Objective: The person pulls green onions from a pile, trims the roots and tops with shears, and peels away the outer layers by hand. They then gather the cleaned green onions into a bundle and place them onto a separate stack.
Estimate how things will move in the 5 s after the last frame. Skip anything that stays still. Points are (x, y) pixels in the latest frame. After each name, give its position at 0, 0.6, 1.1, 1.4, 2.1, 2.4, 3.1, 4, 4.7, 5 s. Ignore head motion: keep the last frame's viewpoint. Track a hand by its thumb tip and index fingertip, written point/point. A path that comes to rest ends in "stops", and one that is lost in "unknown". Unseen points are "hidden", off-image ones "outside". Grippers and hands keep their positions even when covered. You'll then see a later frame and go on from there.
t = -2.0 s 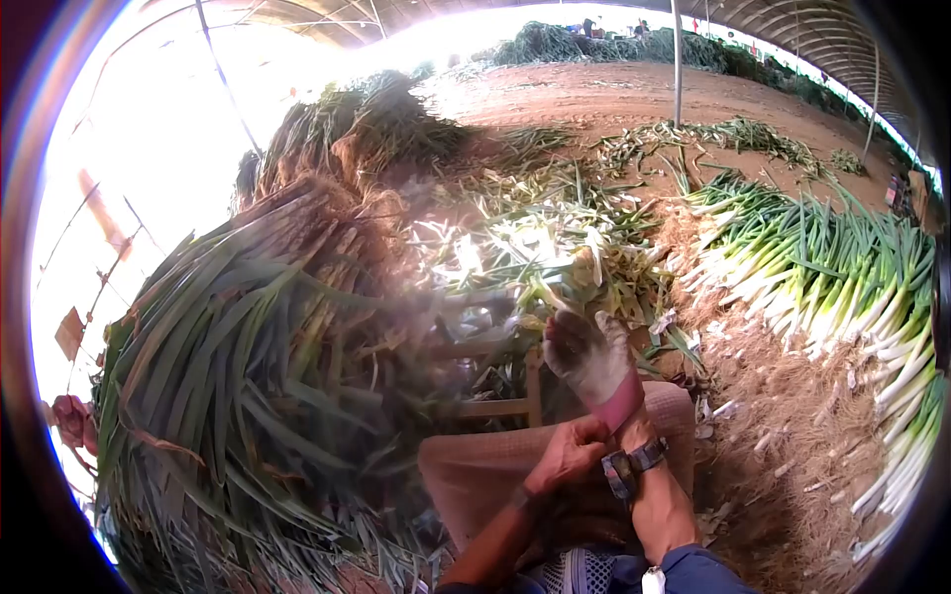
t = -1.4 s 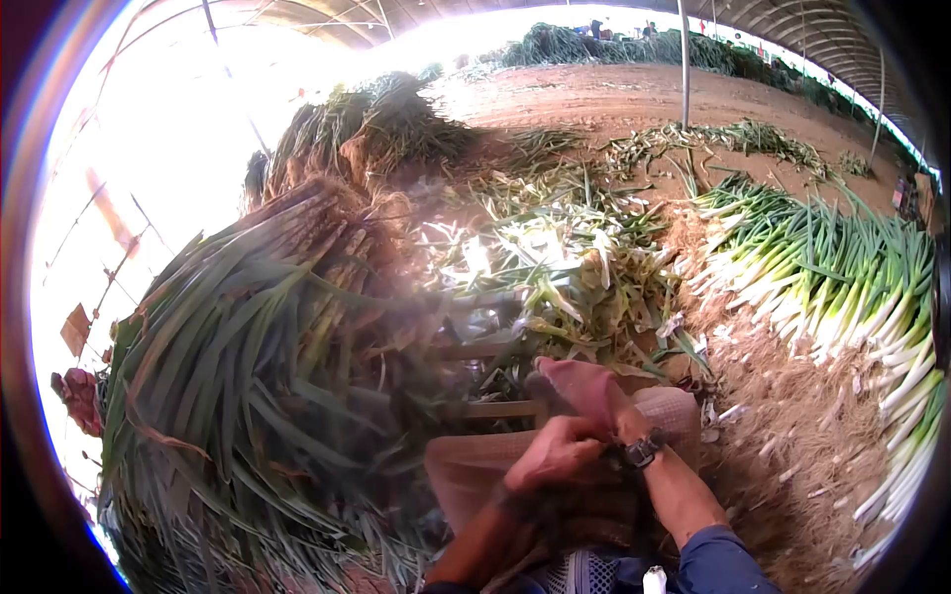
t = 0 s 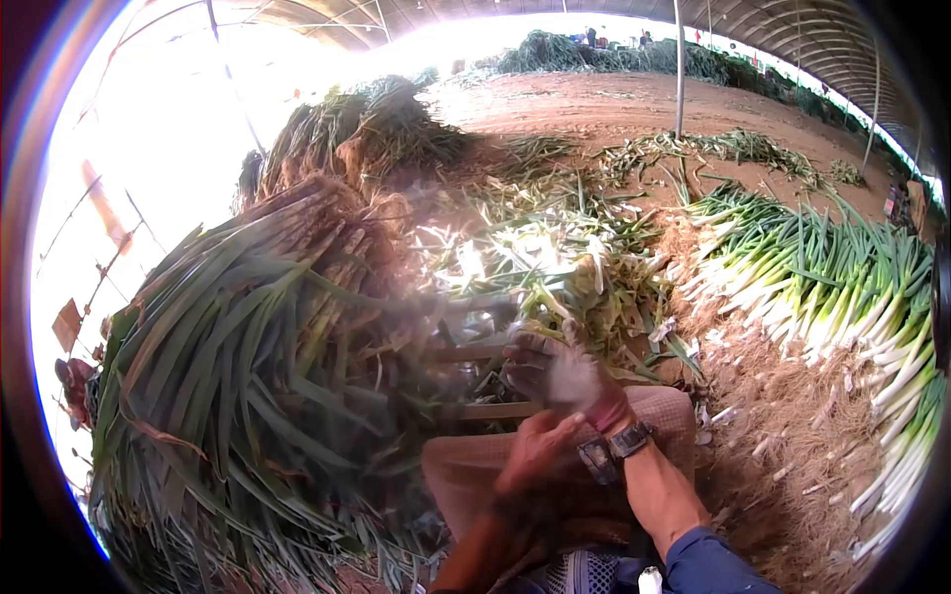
left hand: (579, 412)/(579, 421) (572, 417)/(586, 420) (588, 448)/(599, 455) (599, 453)/(603, 465) (570, 422)/(567, 430) (603, 434)/(596, 441) (584, 448)/(576, 454) (679, 404)/(671, 403) (680, 454)/(678, 453) (680, 459)/(678, 459)
right hand: (564, 319)/(515, 340) (576, 318)/(533, 318) (610, 296)/(544, 289) (603, 304)/(551, 302) (664, 418)/(665, 418) (682, 430)/(680, 432) (680, 390)/(686, 392) (720, 398)/(718, 400) (714, 443)/(716, 420) (686, 468)/(683, 453)

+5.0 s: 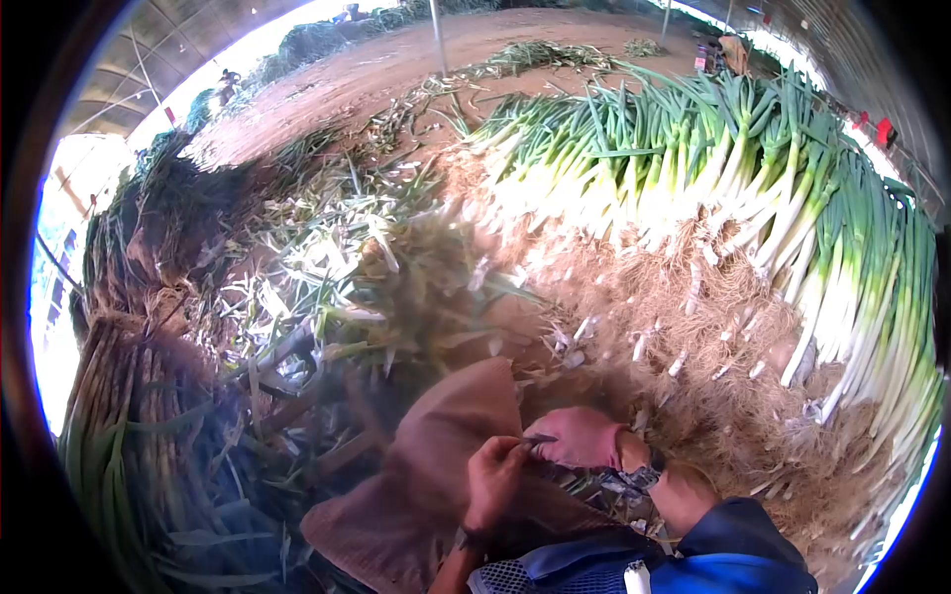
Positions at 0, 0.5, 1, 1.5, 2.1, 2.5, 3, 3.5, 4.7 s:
left hand: (525, 441)/(524, 440) (538, 434)/(529, 425) (529, 442)/(525, 445) (511, 415)/(515, 416) (510, 424)/(512, 399) (507, 420)/(503, 408) (451, 391)/(457, 376) (469, 435)/(476, 436) (332, 532)/(333, 502)
right hand: (533, 453)/(525, 432) (536, 437)/(539, 435) (527, 421)/(519, 418) (523, 445)/(527, 437) (520, 435)/(528, 428) (499, 465)/(515, 471) (474, 432)/(482, 433) (456, 440)/(461, 437) (352, 564)/(353, 559)

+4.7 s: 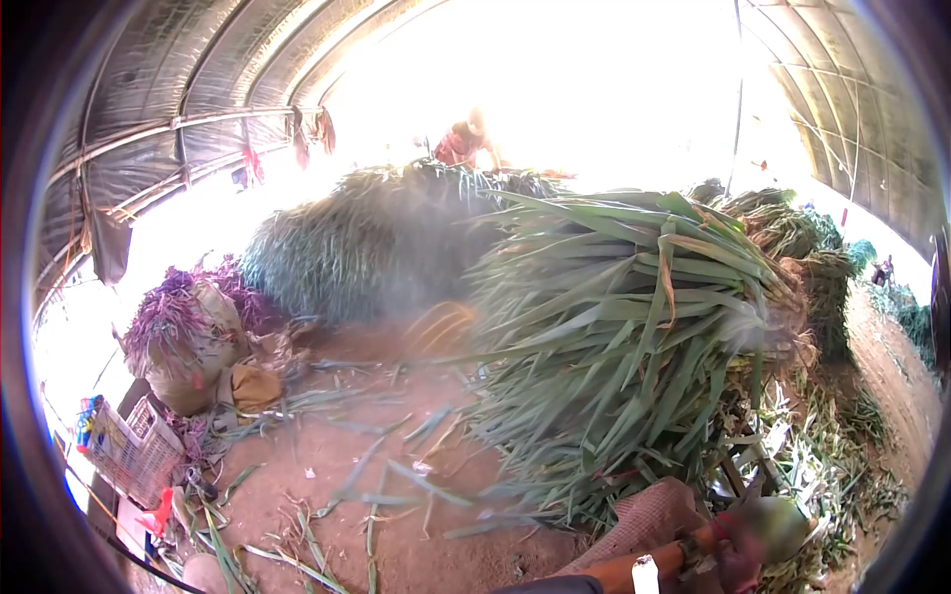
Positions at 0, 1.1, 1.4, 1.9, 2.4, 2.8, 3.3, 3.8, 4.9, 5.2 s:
bunch of unpeeled green onions: hidden hidden hidden hidden hidden hidden (678, 263) (676, 299) (669, 474) (691, 463)
left hand: (761, 532)/(766, 532) (743, 445)/(774, 447) (745, 431)/(788, 428) (750, 444)/(774, 435) (778, 462)/(782, 473) (724, 237)/(721, 213) (696, 260)/(685, 234) (709, 331)/(695, 296) (679, 531)/(662, 530) (748, 461)/(744, 457)
right hand: (720, 536)/(716, 535) (710, 541)/(704, 542) (729, 534)/(724, 534) (732, 526)/(729, 527) (708, 544)/(701, 551) (725, 552)/(714, 559) (710, 558)/(701, 565) (691, 567)/(692, 571) (718, 566)/(707, 576) outside

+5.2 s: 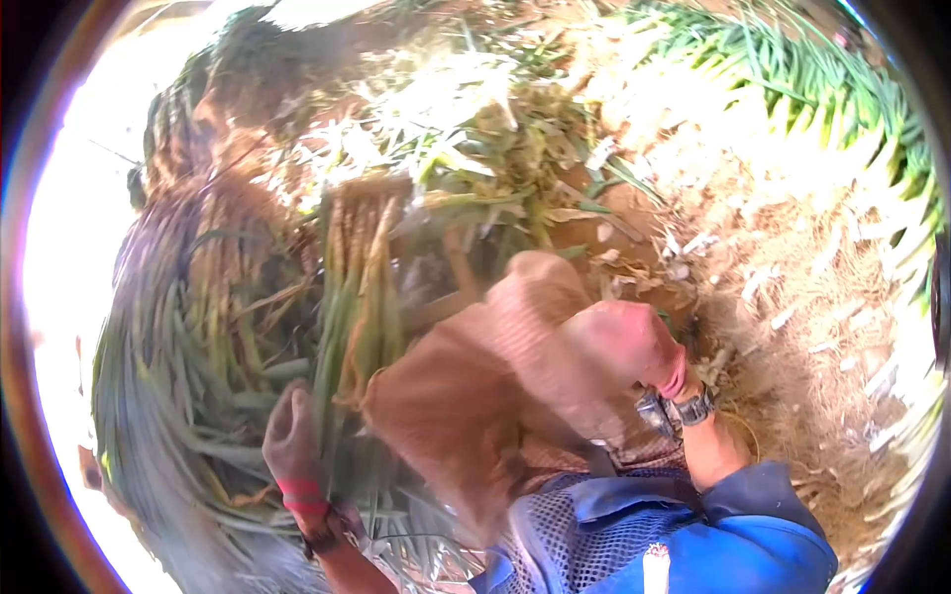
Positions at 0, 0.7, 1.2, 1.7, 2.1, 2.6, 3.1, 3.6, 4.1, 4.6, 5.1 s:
dark metal trimming tool with hose: hidden (689, 331) (686, 336) (642, 327) (748, 148) (500, 258) (468, 388) (447, 324) (421, 257) (444, 242) (447, 232)
bunch of unpeeled green onions: (357, 312) (333, 318) (339, 339) (352, 330) (370, 328) (384, 330) stops
green onion: hidden hidden hidden hidden hidden hidden (408, 343) (414, 302) (416, 296) (410, 298) (421, 321)
left hand: (299, 394)/(300, 381) (356, 378)/(327, 352) (364, 381)/(328, 350) (375, 368)/(339, 338) (373, 377)/(326, 355) (405, 388)/(359, 370) (443, 344)/(459, 351) (426, 309)/(404, 309) (426, 307)/(407, 307) (419, 246)/(444, 264) (549, 335)/(549, 354)
right hand: (579, 339)/(570, 324) (683, 352)/(689, 358) (685, 345)/(692, 347) (650, 333)/(648, 324) (761, 166)/(751, 177) (520, 272)/(509, 287) (486, 429)/(493, 367) (478, 359)/(475, 308) (447, 281)/(449, 249) (449, 274)/(455, 257) (452, 266)/(466, 232)

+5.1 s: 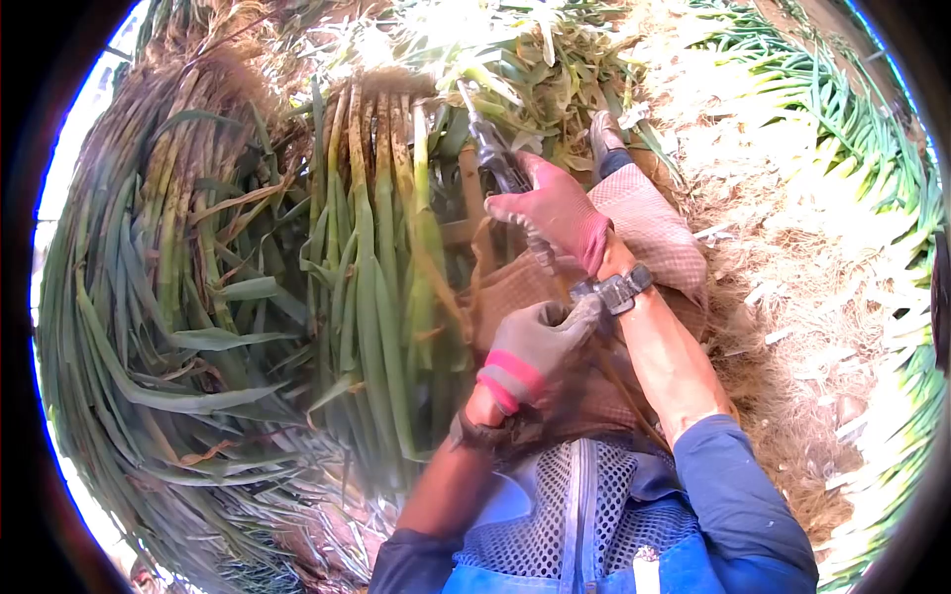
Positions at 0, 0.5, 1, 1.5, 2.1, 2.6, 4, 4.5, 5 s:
dark metal trimming tool with hose: (493, 153) (488, 154) (478, 163) (491, 187) (519, 205) (515, 191) (449, 161) (497, 256) (504, 251)
green onion: (428, 245) (428, 245) (428, 245) (428, 245) (428, 245) (428, 245) (432, 218) (452, 255) (498, 303)
left hand: (593, 305)/(580, 323) (595, 310)/(599, 303) (603, 310)/(601, 323) (615, 310)/(605, 327) (610, 330)/(590, 363) (577, 320)/(579, 348) (449, 235)/(418, 225) (470, 273)/(441, 262) (511, 334)/(488, 325)
right hand: (494, 196)/(512, 159) (486, 186)/(494, 173) (484, 202)/(511, 167) (523, 221)/(512, 177) (545, 237)/(546, 177) (543, 236)/(556, 174) (466, 180)/(463, 153) (531, 289)/(516, 238) (525, 287)/(517, 231)

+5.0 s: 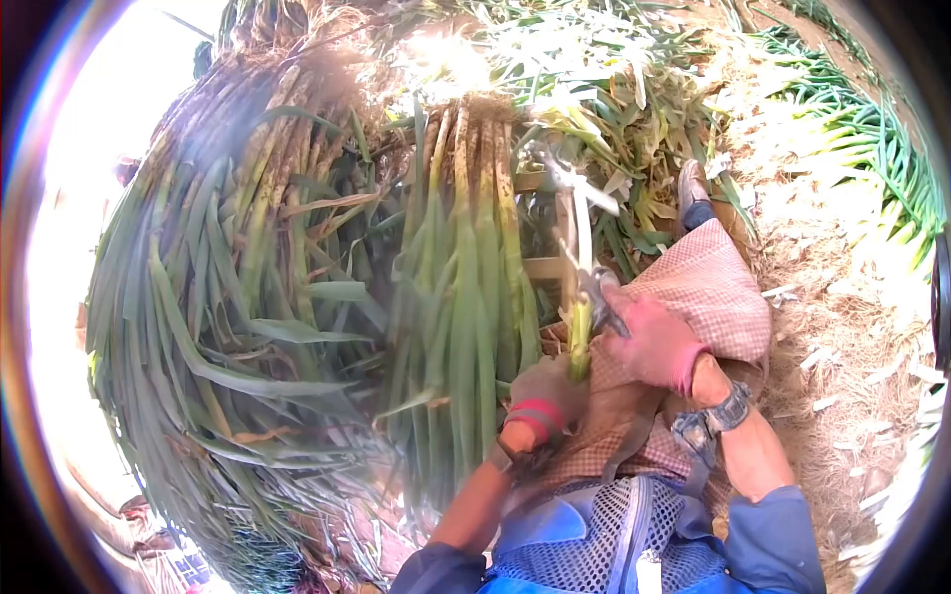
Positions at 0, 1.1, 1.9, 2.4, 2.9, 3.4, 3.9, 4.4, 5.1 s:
dark metal trimming tool with hose: (597, 297) (540, 242) (552, 247) (612, 314) (580, 297) (533, 302) (546, 187) (544, 293) (546, 327)
green onion: (578, 342) (567, 361) stops
thick green onion: (513, 267) (512, 263) (516, 253) (558, 300) (568, 308) (568, 297) stops
left hand: (588, 374)/(567, 362) (523, 273)/(506, 270) (534, 266)/(508, 268) (576, 321)/(546, 329) (578, 338)/(560, 334) (513, 278)/(508, 278) (517, 259)/(502, 243) (516, 255)/(504, 237) (487, 276)/(470, 254)
right hand: (613, 334)/(611, 279) (563, 271)/(558, 227) (577, 274)/(568, 237) (630, 357)/(622, 311) (587, 327)/(589, 275) (546, 330)/(550, 285) (549, 206)/(559, 175) (559, 317)/(557, 275) (563, 352)/(563, 308)

